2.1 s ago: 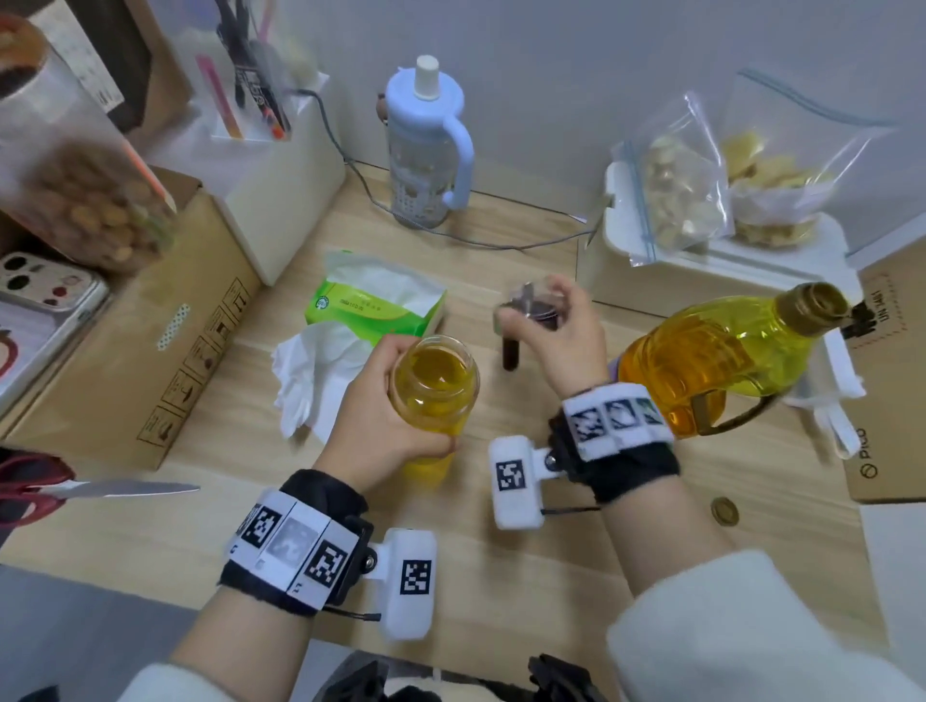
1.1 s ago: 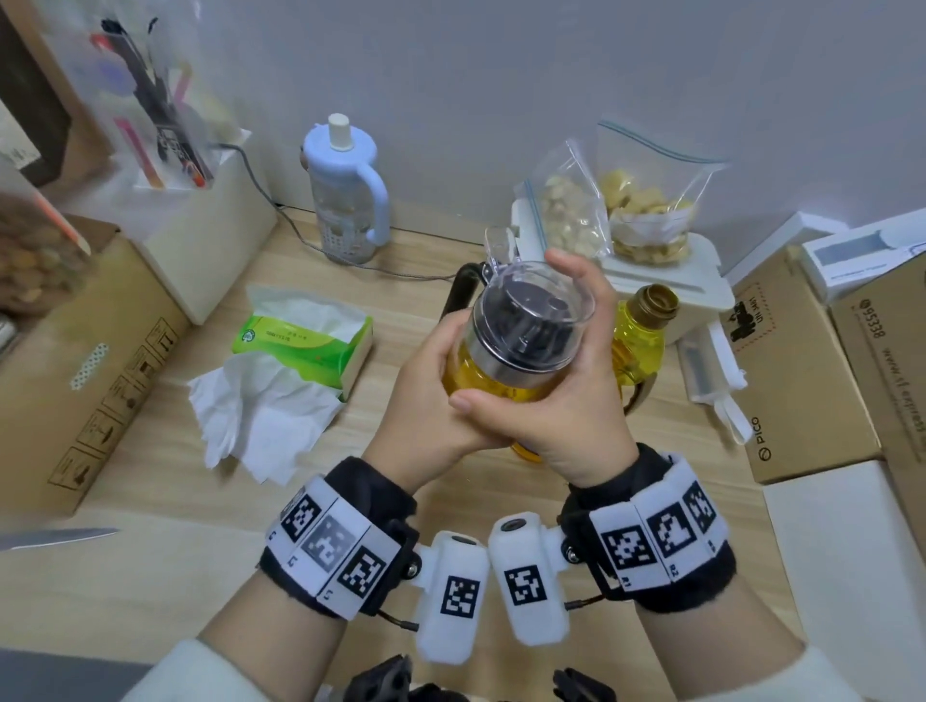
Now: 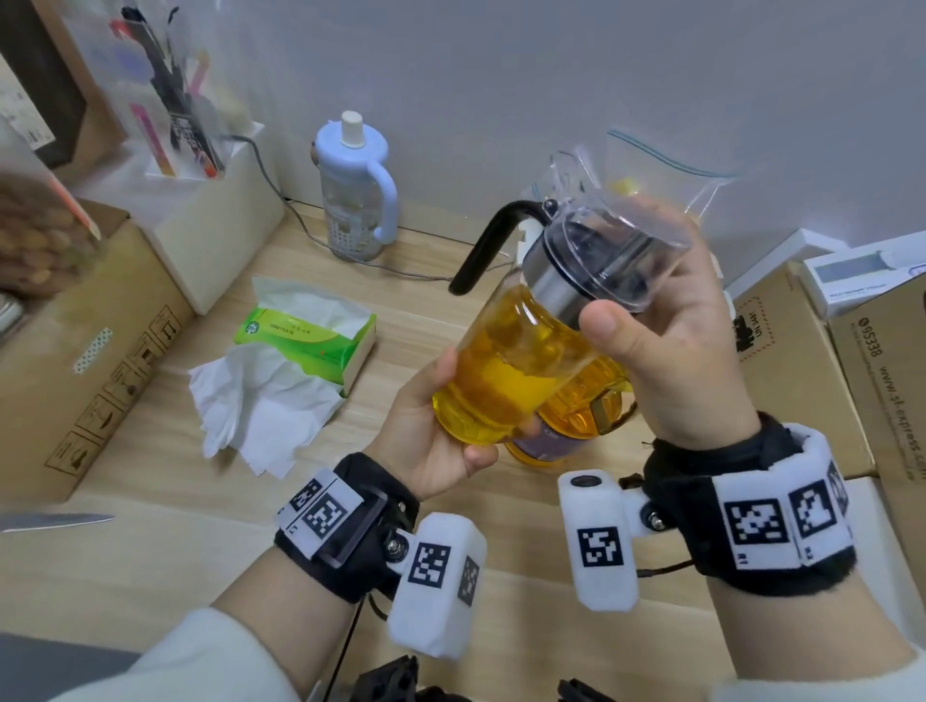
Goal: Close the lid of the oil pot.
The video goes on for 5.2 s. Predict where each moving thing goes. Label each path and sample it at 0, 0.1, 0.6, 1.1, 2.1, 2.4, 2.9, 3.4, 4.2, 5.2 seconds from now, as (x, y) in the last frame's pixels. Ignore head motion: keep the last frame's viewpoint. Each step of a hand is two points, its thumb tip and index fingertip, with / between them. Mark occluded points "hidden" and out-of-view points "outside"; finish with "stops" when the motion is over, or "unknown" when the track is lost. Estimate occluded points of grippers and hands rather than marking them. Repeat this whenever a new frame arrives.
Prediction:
glass oil pot: (509, 359) (507, 367) (527, 356) (516, 366) (511, 382) (504, 363) (521, 378) (517, 364) (491, 347) (531, 359)
oil pot lid with spout and black handle: (596, 258) (592, 266) (630, 243) (624, 270) (611, 285) (596, 267) (616, 269) (605, 254) (560, 240) (649, 214)
left hand: (471, 352)/(535, 353) (486, 333)/(562, 375) (496, 329)/(570, 385) (489, 337)/(559, 391) (499, 356)/(565, 423) (484, 340)/(550, 393) (518, 346)/(587, 401) (504, 336)/(578, 396) (475, 322)/(552, 372) (526, 433)/(581, 338)
right hand: (598, 287)/(609, 194) (592, 297)/(596, 201) (565, 302)/(623, 182) (547, 322)/(596, 194) (541, 352)/(557, 213) (559, 340)/(584, 164) (624, 316)/(590, 156) (565, 333)/(601, 157) (595, 303)/(628, 154) (669, 284)/(617, 209)

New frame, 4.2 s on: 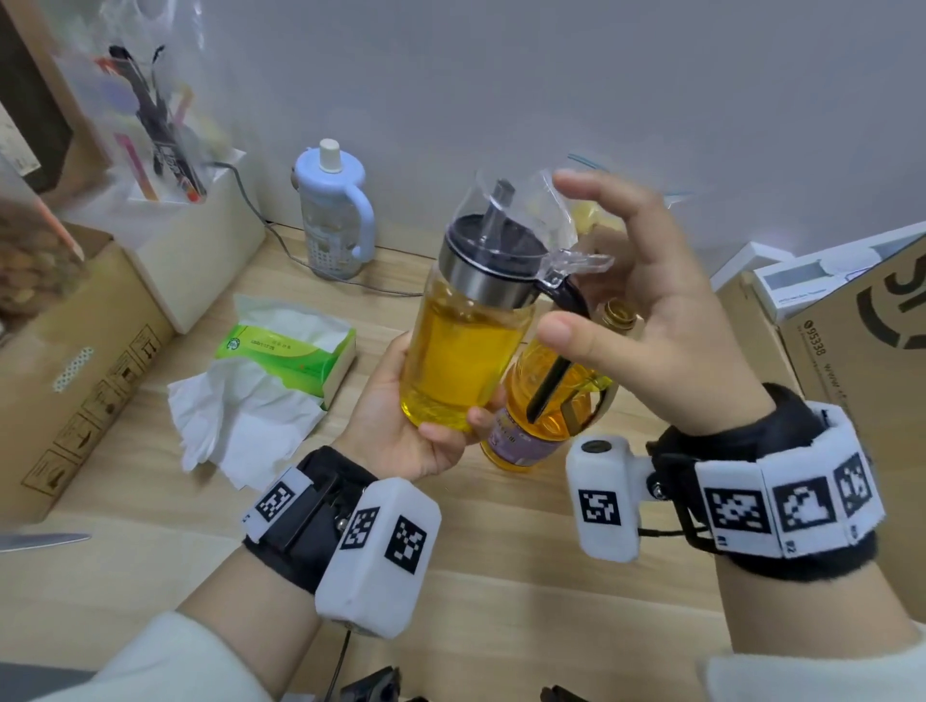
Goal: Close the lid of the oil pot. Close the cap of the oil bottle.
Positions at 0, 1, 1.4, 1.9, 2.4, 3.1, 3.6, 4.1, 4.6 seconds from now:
glass oil pot: (460, 352) (492, 357) (488, 358) (452, 373) (395, 419) (403, 422) stops
oil pot lid with spout and black handle: (502, 246) (575, 222) (540, 247) (472, 290) (405, 380) (410, 392) stops
small gold oil bottle cap: (617, 514) (617, 514) (617, 514) (617, 514) (617, 514) (617, 514) (617, 514) (608, 500) (628, 336)
left hand: (444, 327)/(516, 372) (483, 418)/(537, 337) (514, 424)/(515, 332) (484, 426)/(474, 355) (413, 448)/(421, 397) (373, 340)/(393, 292) (607, 443)/(616, 416) (585, 406)/(582, 443) (573, 406)/(566, 446)
right hand: (533, 298)/(560, 174) (591, 279)/(559, 222) (562, 277)/(535, 223) (457, 340)/(489, 265) (406, 432)/(441, 361) (469, 405)/(464, 362) (647, 466)/(648, 445) (605, 509)/(610, 502) (625, 347)/(635, 291)

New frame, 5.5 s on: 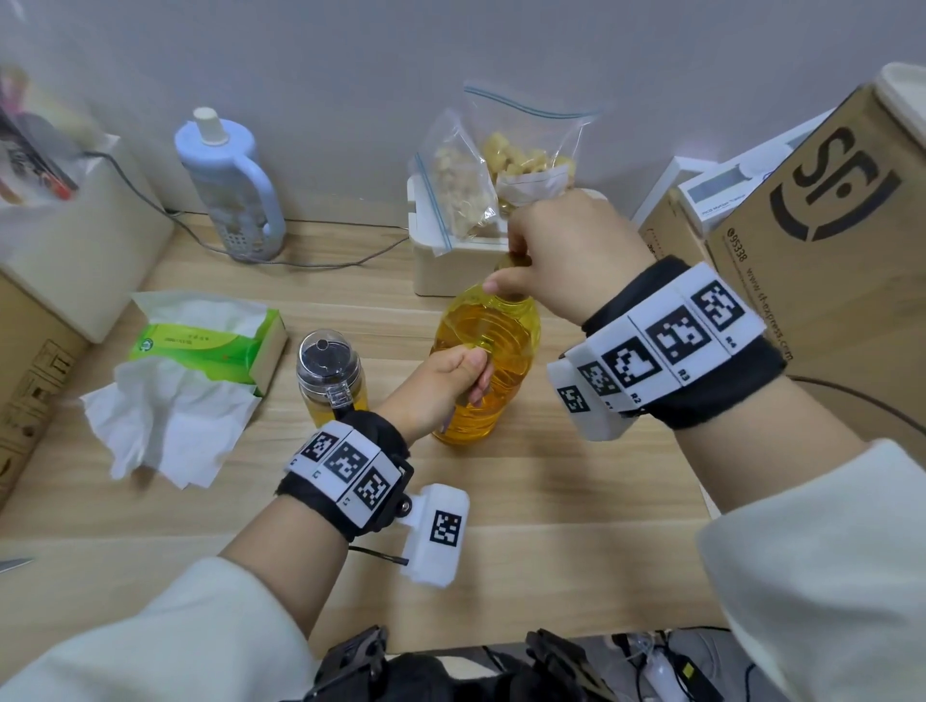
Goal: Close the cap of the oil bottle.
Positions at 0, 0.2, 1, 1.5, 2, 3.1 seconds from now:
right hand: (479, 280)/(519, 259) (512, 298)/(482, 261) (494, 286)/(507, 253) (486, 277)/(540, 277) (495, 279)/(510, 251) (482, 265)/(521, 255)

